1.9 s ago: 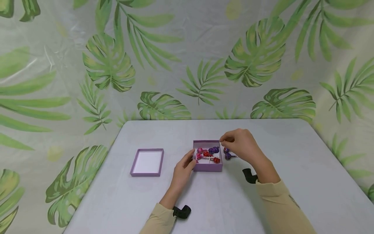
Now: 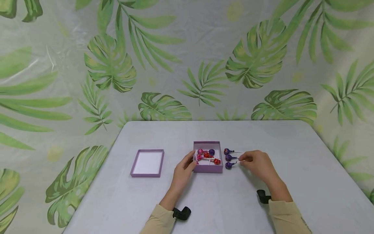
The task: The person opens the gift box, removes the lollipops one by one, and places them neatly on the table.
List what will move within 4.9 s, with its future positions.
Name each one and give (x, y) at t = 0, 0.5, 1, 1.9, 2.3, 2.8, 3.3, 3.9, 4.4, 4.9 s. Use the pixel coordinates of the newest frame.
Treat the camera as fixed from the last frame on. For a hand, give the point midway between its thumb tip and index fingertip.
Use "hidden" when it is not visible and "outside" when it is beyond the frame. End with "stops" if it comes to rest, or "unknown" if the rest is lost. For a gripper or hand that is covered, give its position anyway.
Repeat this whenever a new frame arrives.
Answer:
right hand: (242, 161) (242, 163) (243, 164) (248, 161) (245, 154) (237, 150) (226, 148) (214, 149) (204, 152) (200, 152)

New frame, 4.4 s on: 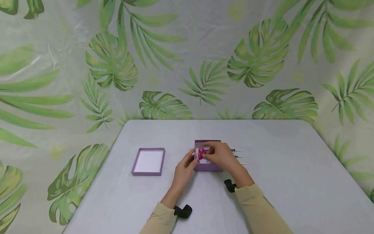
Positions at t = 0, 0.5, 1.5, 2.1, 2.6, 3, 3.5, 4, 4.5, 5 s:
pink lollipop: (198, 161) (198, 161) (198, 161) (200, 161) (200, 162) (201, 161) (204, 159) (209, 158) (217, 157) (222, 158)
right hand: (205, 150) (201, 150) (202, 151) (205, 156) (206, 158) (208, 155) (212, 153) (218, 153) (226, 152) (233, 154)

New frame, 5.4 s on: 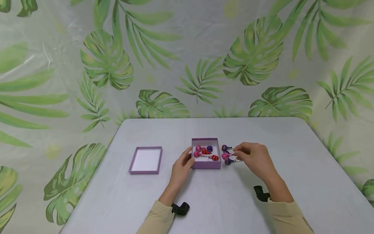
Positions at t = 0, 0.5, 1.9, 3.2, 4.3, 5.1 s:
pink lollipop: (226, 156) (228, 163) (230, 170) stops
right hand: (235, 152) (238, 159) (241, 165) (243, 169) (244, 164) (236, 156)

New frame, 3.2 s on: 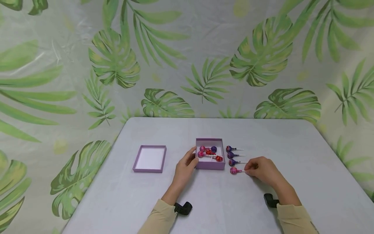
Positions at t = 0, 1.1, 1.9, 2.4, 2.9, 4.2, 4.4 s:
right hand: (247, 171) (249, 166) (241, 157) (232, 153) (224, 151) (215, 154) (215, 151)

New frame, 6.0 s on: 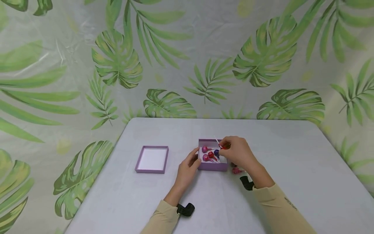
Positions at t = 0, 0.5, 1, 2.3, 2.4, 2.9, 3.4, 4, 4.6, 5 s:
red lollipop: (226, 147) (228, 153) (230, 159) (236, 176) (237, 176) (236, 180) stops
right hand: (222, 149) (223, 150) (230, 153) (240, 171) (241, 171) (241, 174) (244, 177) (250, 179) (252, 179) (255, 178)

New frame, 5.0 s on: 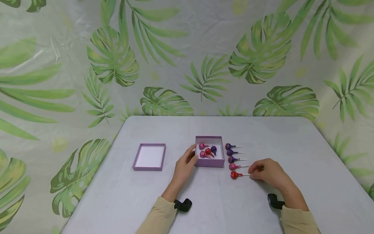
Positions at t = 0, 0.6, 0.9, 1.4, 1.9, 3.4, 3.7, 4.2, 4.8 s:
right hand: (251, 173) (249, 161) (241, 153) (223, 150) (209, 151) (205, 154) (206, 156) (207, 154) (205, 149)

